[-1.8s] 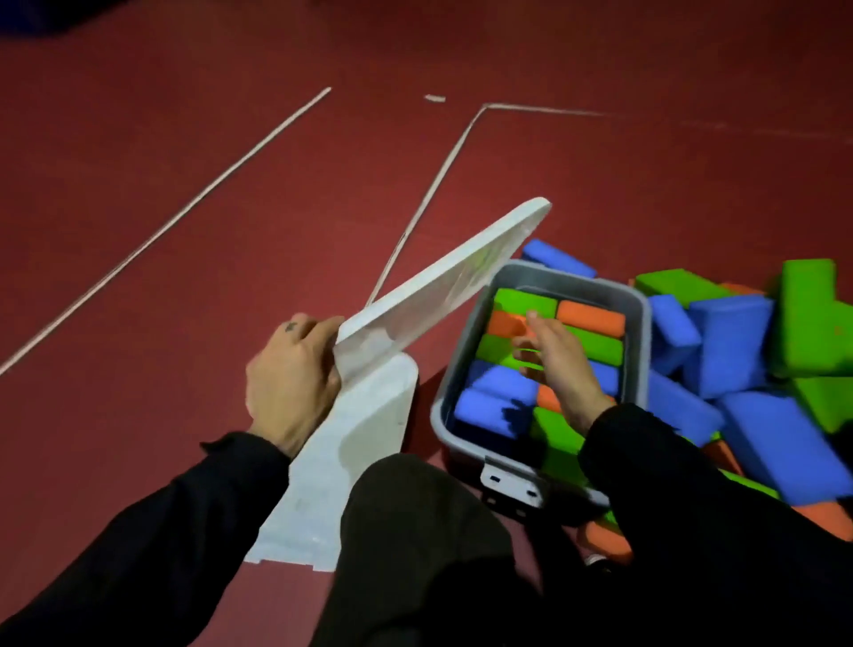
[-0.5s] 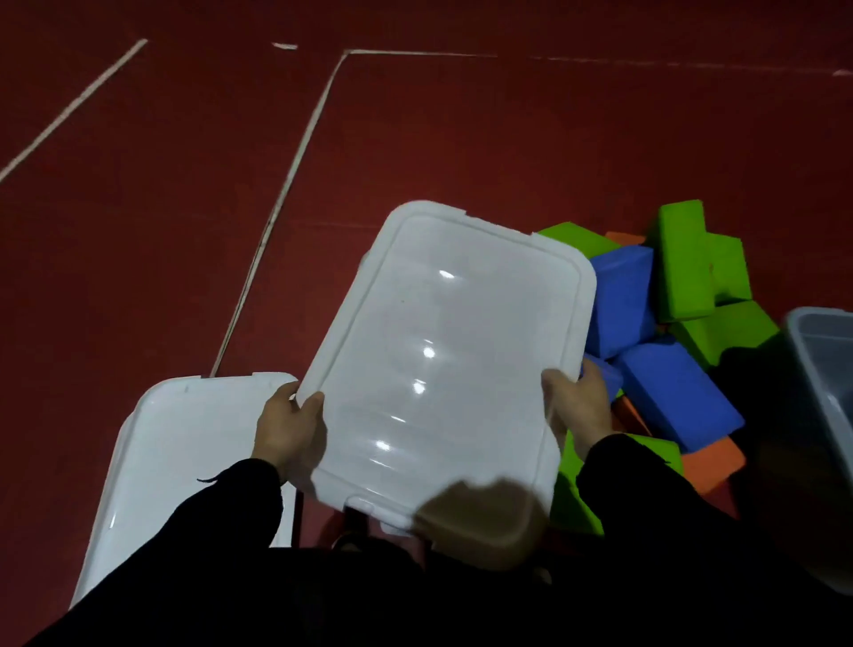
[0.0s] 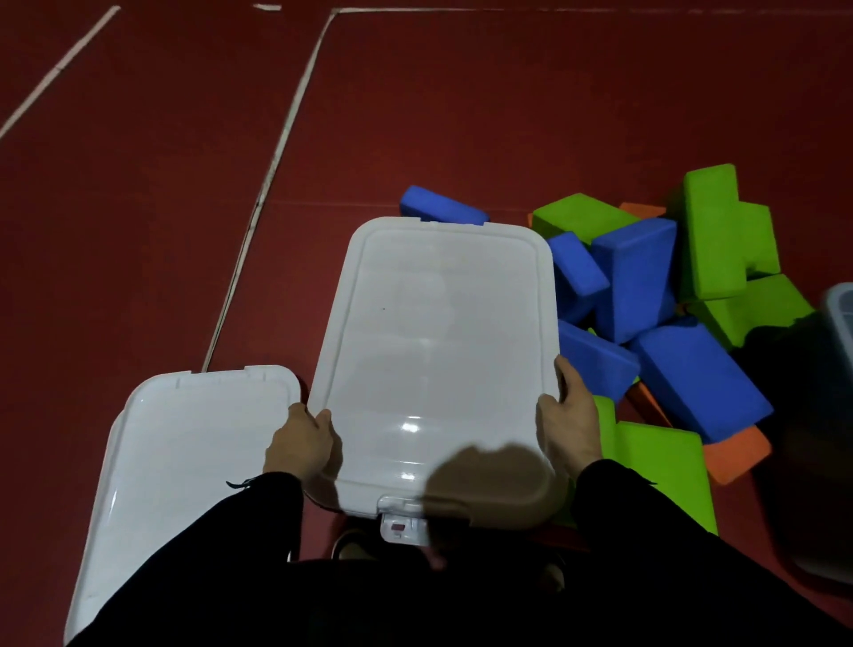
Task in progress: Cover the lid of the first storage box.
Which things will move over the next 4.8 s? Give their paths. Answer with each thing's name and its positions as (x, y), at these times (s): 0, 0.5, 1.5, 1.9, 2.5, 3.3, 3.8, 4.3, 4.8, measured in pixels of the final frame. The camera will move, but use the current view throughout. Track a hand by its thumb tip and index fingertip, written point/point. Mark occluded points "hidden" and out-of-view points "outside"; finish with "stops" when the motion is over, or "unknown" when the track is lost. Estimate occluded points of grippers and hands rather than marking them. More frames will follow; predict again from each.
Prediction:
white plastic lid: (440, 367) (439, 363) (413, 367) (413, 371) (409, 372) (403, 371) (408, 370) (414, 380) (322, 348)
gray storage box: (420, 530) (422, 548) hidden hidden hidden hidden hidden (399, 525) (370, 483)
left hand: (325, 414)/(306, 424) (345, 447)/(321, 479) (348, 473)/(336, 476) (339, 476)/(294, 501) (479, 442)/(438, 360) (477, 442)/(438, 362) (474, 435)/(437, 360) (341, 493)/(310, 523) (333, 465)/(333, 476)
right hand: (545, 399)/(556, 359) (535, 415)/(554, 432) (486, 444)/(514, 465) (483, 451)/(514, 467) (476, 279)/(479, 261) (443, 240)/(472, 239) (463, 311)/(478, 276) (473, 462)/(481, 444) (420, 404)/(430, 376)

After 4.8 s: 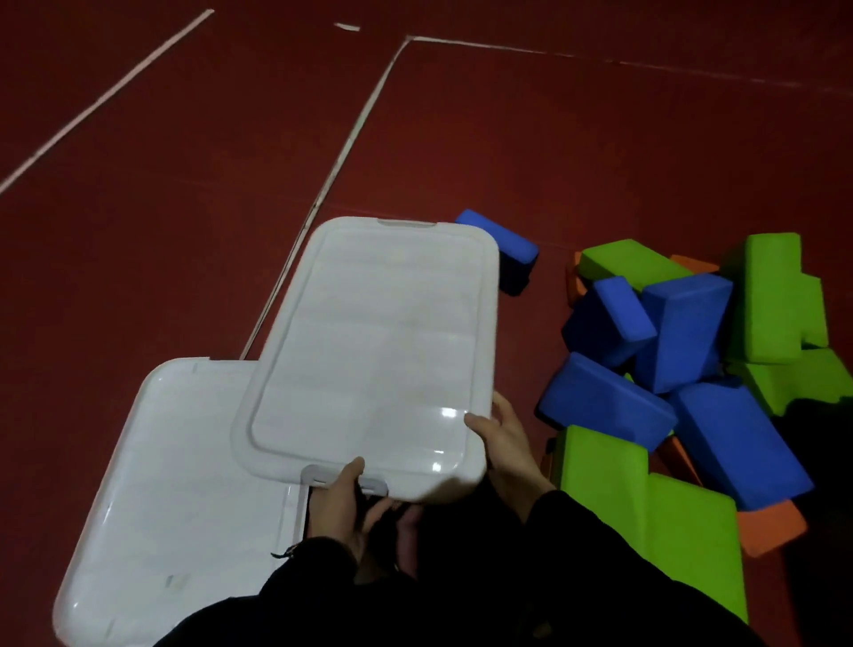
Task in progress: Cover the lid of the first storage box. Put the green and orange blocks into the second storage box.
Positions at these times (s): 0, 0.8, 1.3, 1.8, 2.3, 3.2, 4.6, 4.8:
white plastic lid: (377, 351) (378, 208) stops
gray storage box: (386, 491) (386, 300) stops
gray storage box: outside outside outside outside outside outside (434, 463) (429, 448)
left hand: (372, 466)/(371, 477) (413, 372)/(418, 369) (489, 457)/(491, 443) (740, 537)/(732, 505) outside outside (267, 566)/(275, 544) (289, 558)/(291, 528)
right hand: (464, 420)/(475, 394) (479, 414)/(482, 405) (566, 439)/(560, 439) (817, 579)/(799, 560) outside outside (594, 594)/(588, 589) (569, 545)/(551, 535)

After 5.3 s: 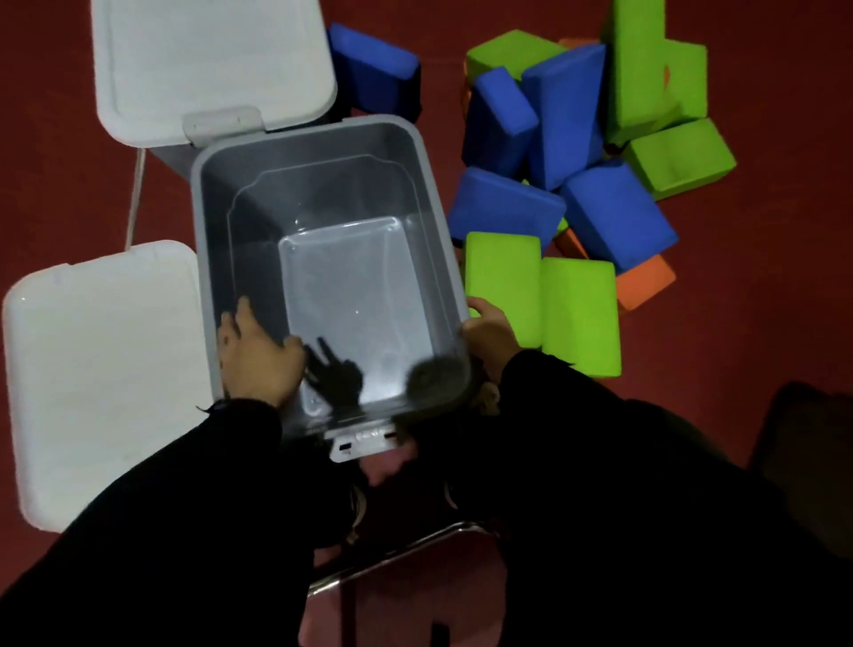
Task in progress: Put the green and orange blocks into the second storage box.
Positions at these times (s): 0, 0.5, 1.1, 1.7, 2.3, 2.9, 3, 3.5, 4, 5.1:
green foam block: (504, 280) (504, 280) (508, 287) (534, 278) (304, 284) (302, 397) (306, 396) (289, 399) (304, 404) (306, 396)
green foam block: (580, 313) (580, 313) (578, 318) (611, 315) (477, 170) (390, 357) (389, 358) (386, 368) (390, 386) (392, 380)
left hand: (288, 341)/(240, 306) (536, 333)/(533, 327) (512, 317)/(498, 330) (535, 298)/(490, 310) (300, 309)/(232, 261) (326, 419)/(329, 367) (323, 422)/(330, 368) (317, 421)/(306, 366) (343, 413)/(333, 375) (347, 418)/(338, 360)
right hand: (460, 331)/(452, 313) (555, 307)/(556, 290) (575, 349)/(554, 369) (619, 349)/(604, 369) (518, 211)/(596, 134) (413, 368)/(400, 343) (415, 382)/(396, 343) (396, 399)/(375, 335) (400, 411)/(376, 352) (369, 393)/(381, 350)

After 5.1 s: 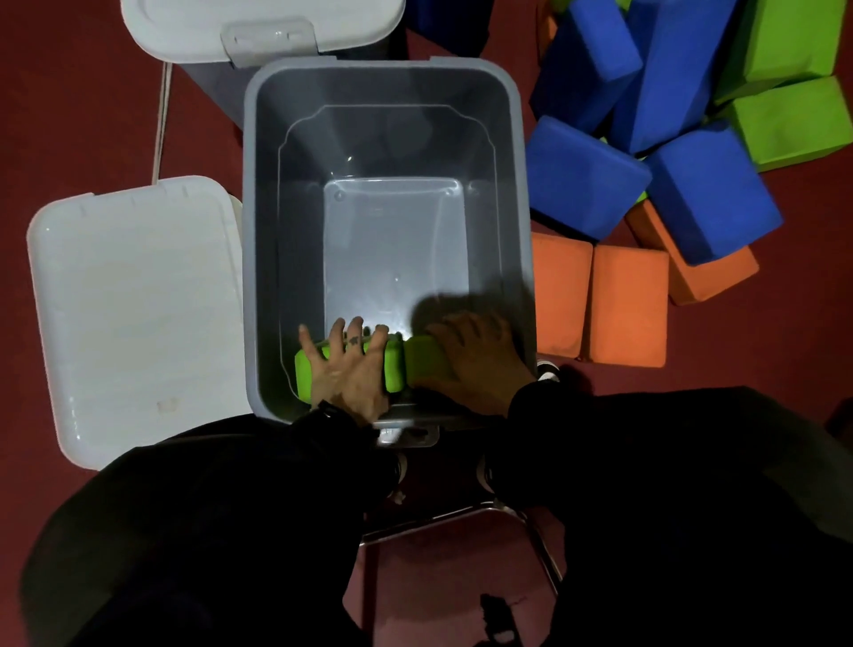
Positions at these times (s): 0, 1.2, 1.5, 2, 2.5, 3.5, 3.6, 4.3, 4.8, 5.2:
green foam block: (349, 368) (353, 365) (355, 370) (348, 368) (362, 377) (349, 367) (346, 367) (375, 374) stops
green foam block: (444, 360) (446, 362) (442, 376) (444, 369) (452, 372) (445, 364) (457, 372) stops
orange foam block: (560, 295) (560, 295) (560, 295) (560, 295) (560, 295) (560, 295) (560, 295) (560, 295) (576, 283) (556, 273)
left hand: (390, 393)/(383, 331) (405, 385)/(391, 333) (401, 409)/(391, 364) (374, 409)/(373, 343) (403, 401)/(396, 353) (435, 377)/(419, 328) (440, 365)/(425, 326) (656, 292)/(633, 269) (592, 338)/(581, 352) (552, 312)/(548, 329)
right hand: (422, 375)/(431, 325) (419, 376)/(432, 321) (415, 407)/(426, 356) (442, 410)/(441, 348) (430, 403)/(446, 344) (437, 346)/(450, 348) (444, 331)/(449, 330) (633, 291)/(624, 296) (649, 344)/(664, 367) (629, 350)/(637, 361)

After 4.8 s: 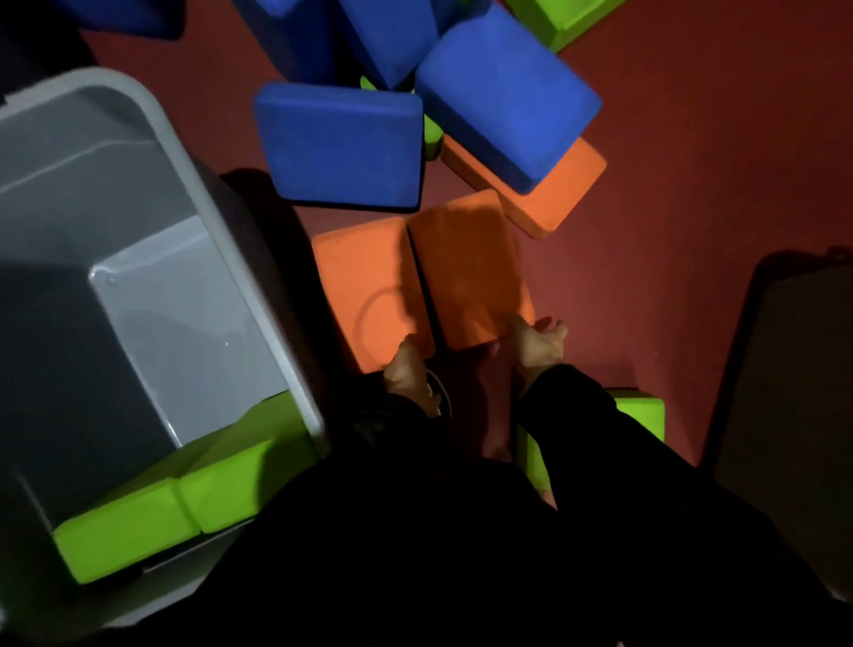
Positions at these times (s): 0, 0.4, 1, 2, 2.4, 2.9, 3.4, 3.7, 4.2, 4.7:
orange foam block: (373, 291) (360, 281) (376, 273) outside (101, 467) (119, 457) (98, 472) (93, 474) (89, 463) (89, 463)
orange foam block: (471, 269) (458, 272) (508, 280) outside (42, 440) (191, 405) (225, 416) (228, 410) (220, 409) (210, 408)
left hand: (425, 341)/(429, 356) (381, 323)/(395, 336) (404, 295)/(355, 337) outside (105, 529)/(49, 441) (143, 500)/(79, 423) (155, 507)/(103, 420) (160, 488)/(106, 412) (215, 349)/(219, 275) (501, 402)/(508, 364)
right hand: (504, 312)/(540, 323) (487, 325)/(504, 332) (546, 302)/(555, 308) outside (21, 513)/outside (168, 479)/(97, 409) (138, 488)/(139, 402) (133, 480)/(148, 393) (244, 275)/(259, 255) (587, 403)/(582, 402)

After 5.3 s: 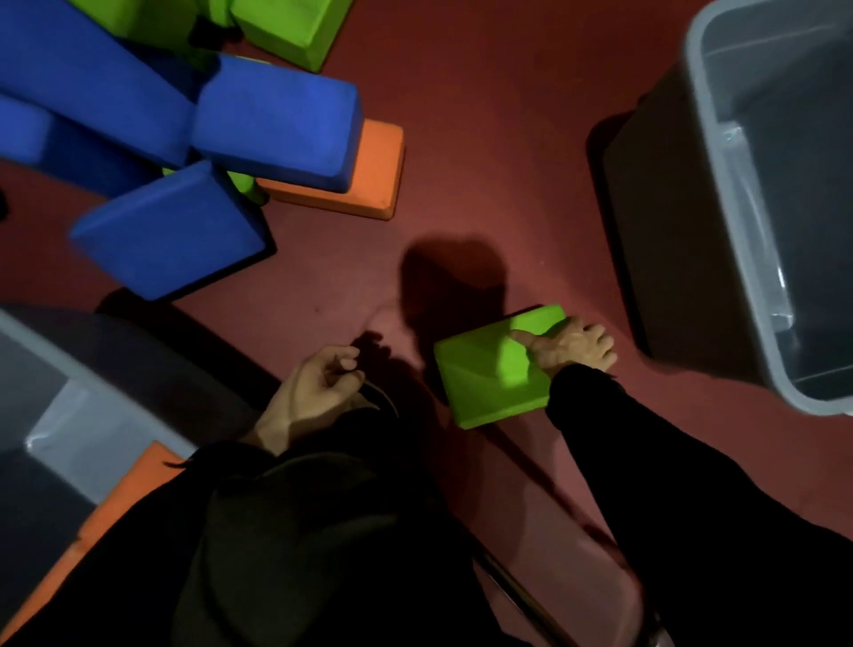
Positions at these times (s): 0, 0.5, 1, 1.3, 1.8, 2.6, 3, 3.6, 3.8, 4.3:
green foam block: (504, 365) (393, 279) (135, 259) (140, 309) (52, 341) outside (47, 542) (47, 546) (33, 562) (33, 562)
blue foam block: (277, 123) (277, 123) (272, 118) (290, 122) (284, 122) outside (31, 479) (88, 470) (73, 472) (73, 472)
left hand: (355, 374)/(358, 356) (326, 348)/(249, 307) (134, 329)/(80, 335) (122, 370)/(79, 381) (1, 422)/(13, 436) outside (22, 615)/outside (37, 592)/outside (21, 556)/outside (167, 385)/(155, 361)
right hand: (512, 330)/(575, 327) (442, 243)/(474, 199) (303, 157)/(306, 190) (296, 142)/(331, 160) (286, 153)/(343, 143) outside (64, 470)/outside (100, 498)/(81, 428) (22, 467)/(7, 428) (185, 253)/(197, 205)

